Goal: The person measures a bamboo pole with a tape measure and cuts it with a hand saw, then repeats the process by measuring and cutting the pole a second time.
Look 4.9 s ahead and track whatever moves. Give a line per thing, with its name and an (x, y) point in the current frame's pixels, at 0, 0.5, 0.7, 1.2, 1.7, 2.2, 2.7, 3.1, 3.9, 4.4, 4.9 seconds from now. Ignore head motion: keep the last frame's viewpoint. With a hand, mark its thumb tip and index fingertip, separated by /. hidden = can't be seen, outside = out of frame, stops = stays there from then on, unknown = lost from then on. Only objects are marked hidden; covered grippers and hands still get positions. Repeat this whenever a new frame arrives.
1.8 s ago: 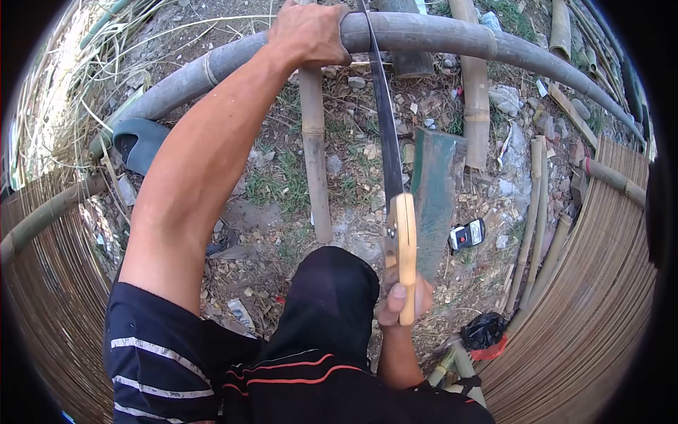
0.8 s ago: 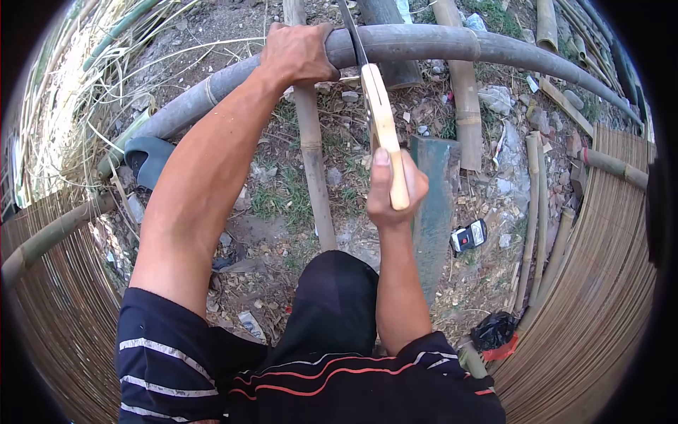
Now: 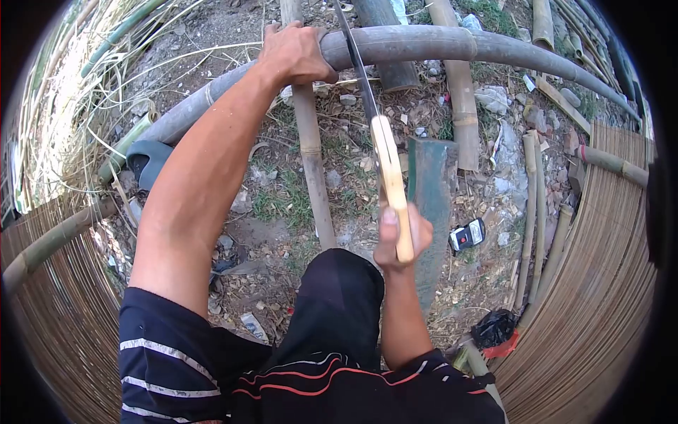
hand saw with wooden handle: (375, 112) (354, 63) (376, 172) (376, 200) (370, 204) stops
long gray bamboo pole: (434, 42) (444, 45) (495, 59) (495, 59) (495, 59) (495, 59) (463, 65) (477, 51) (420, 92) (332, 88) (377, 72)
short gray bamboo section: (207, 95) (204, 99) (202, 102) (219, 114) (218, 95) (340, 284) (494, 322) (481, 326) (434, 365) stops
left hand: (325, 76)/(319, 46) (321, 78)/(316, 47) (317, 73)/(309, 40) (331, 77)/(320, 40) (338, 76)/(315, 27) (614, 152)/(517, 78) (386, 98)/(365, 58) (395, 78)/(369, 21) (189, 191)/(174, 153) (115, 184)/(116, 181) (131, 177)/(130, 178)
right hand: (384, 209)/(387, 208) (369, 157)/(372, 166) (384, 262)/(383, 258) (398, 293)/(401, 283) (424, 256)/(432, 247) (279, 277)/(351, 206) (478, 298)/(490, 298) (474, 312)/(478, 317) (478, 262)/(512, 268) (403, 221)/(451, 202) (427, 230)/(462, 217)

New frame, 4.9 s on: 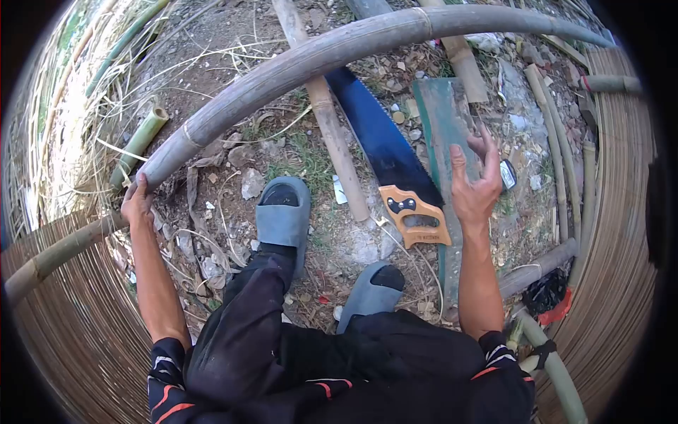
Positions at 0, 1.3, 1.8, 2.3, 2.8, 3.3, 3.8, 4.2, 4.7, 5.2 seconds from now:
long gray bamboo pole: (366, 37) (333, 40) (329, 79) stops
black and silver tape measure: (506, 175) (495, 185) (422, 184) (359, 197) (352, 221) (349, 199) (444, 58) (446, 45) (441, 42) (438, 43)
left hand: (140, 174)/(140, 178) (138, 170)/(139, 175) (367, 199)/(360, 173) (342, 221)/(343, 184) (331, 230)/(330, 201) (245, 205)/(242, 198) (142, 198)/(148, 197) (145, 197)/(150, 198) (136, 181)/(128, 180) (342, 65)/(319, 51)
right hand: (452, 148)/(484, 128) (496, 197)/(500, 172) (407, 204)/(430, 159) (359, 217)/(364, 178) (336, 228)/(337, 200) (320, 211)/(324, 192) (420, 54)/(433, 52) (425, 40)/(440, 42) (416, 29)/(435, 31) (419, 31)/(435, 31)

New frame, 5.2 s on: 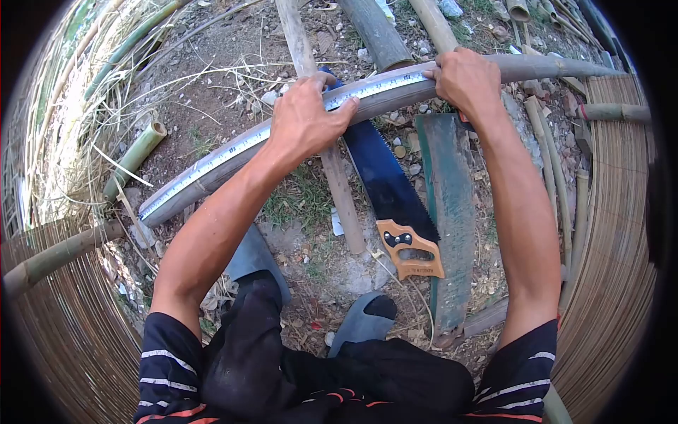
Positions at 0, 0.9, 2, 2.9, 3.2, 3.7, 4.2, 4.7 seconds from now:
hand saw with wooden handle: (387, 185) (387, 185) (387, 185) (387, 185) (387, 205) (481, 241) (400, 183) (400, 197)
long gray bamboo pole: (371, 95) (371, 95) (371, 94) (388, 82) (389, 79) (382, 81) (388, 80) (387, 79)
black and silver tape measure: (447, 81) (445, 83) (468, 113) (489, 278) stops
right hand: (431, 68)/(445, 69) (436, 69)/(446, 68) (443, 105)/(461, 101) (413, 288)/(412, 271) (418, 283)/(421, 280) (487, 364)/(469, 348) (434, 286)/(422, 266) (433, 303)/(423, 289)

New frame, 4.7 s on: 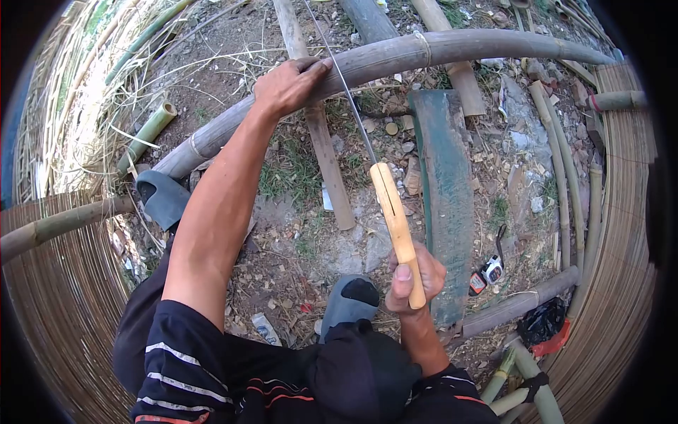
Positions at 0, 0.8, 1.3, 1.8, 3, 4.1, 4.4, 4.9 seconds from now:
hand saw with wooden handle: (373, 157) (390, 186) (370, 99) (359, 78) (375, 181) (355, 78) (382, 180) (375, 160)
long gray bamboo pole: (376, 58) (371, 62) (376, 62) (378, 62) (356, 60) (366, 58) (357, 59) (356, 58)
left hand: (331, 63)/(318, 63) (332, 65)/(315, 64) (333, 68)/(316, 64) (329, 68)/(312, 64) (272, 108)/(273, 88) stops
right hand: (404, 270)/(398, 259) (418, 297)/(409, 284) (390, 191)/(388, 195) (379, 171)/(376, 184) (389, 289)/(387, 278) (363, 157)/(363, 176) (394, 283)/(390, 272) (394, 272)/(386, 269)

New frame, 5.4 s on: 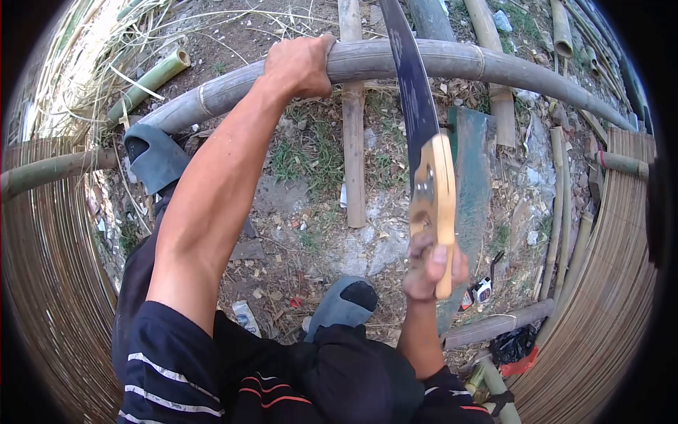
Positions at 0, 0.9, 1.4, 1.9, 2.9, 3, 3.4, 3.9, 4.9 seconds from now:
hand saw with wooden handle: (426, 132) (428, 118) (418, 63) (422, 75) (424, 184) (424, 170) (425, 194) (422, 158) (421, 66)
left hand: (318, 87)/(328, 49) (318, 79)/(323, 50) (315, 79)/(322, 48) (319, 85)/(328, 47) (324, 83)/(329, 45) (327, 81)/(335, 41) (322, 76)/(326, 41) (326, 75)/(330, 39) (330, 76)/(334, 35)
right hand: (439, 249)/(421, 242) (444, 228)/(424, 233) (437, 137)/(426, 161) (436, 169)/(429, 187) (433, 296)/(420, 284) (433, 286)/(420, 274) (431, 292)/(418, 281) (427, 266)/(417, 259) (424, 156)/(423, 173)

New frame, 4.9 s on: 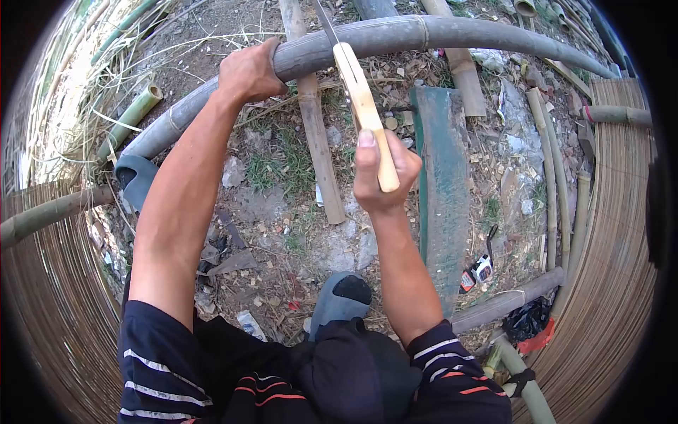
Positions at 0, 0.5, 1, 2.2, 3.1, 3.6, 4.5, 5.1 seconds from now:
hand saw with wooden handle: (343, 55) (344, 59) (356, 90) (341, 57) (343, 60) (361, 102) (356, 92) (381, 185)
right hand: (363, 140)/(370, 157) (368, 135)/(370, 158) (381, 181)/(375, 189) (360, 134)/(364, 151) (360, 140)/(367, 158) (380, 196)/(380, 199) (376, 178)/(377, 190) (393, 276)/(387, 266)

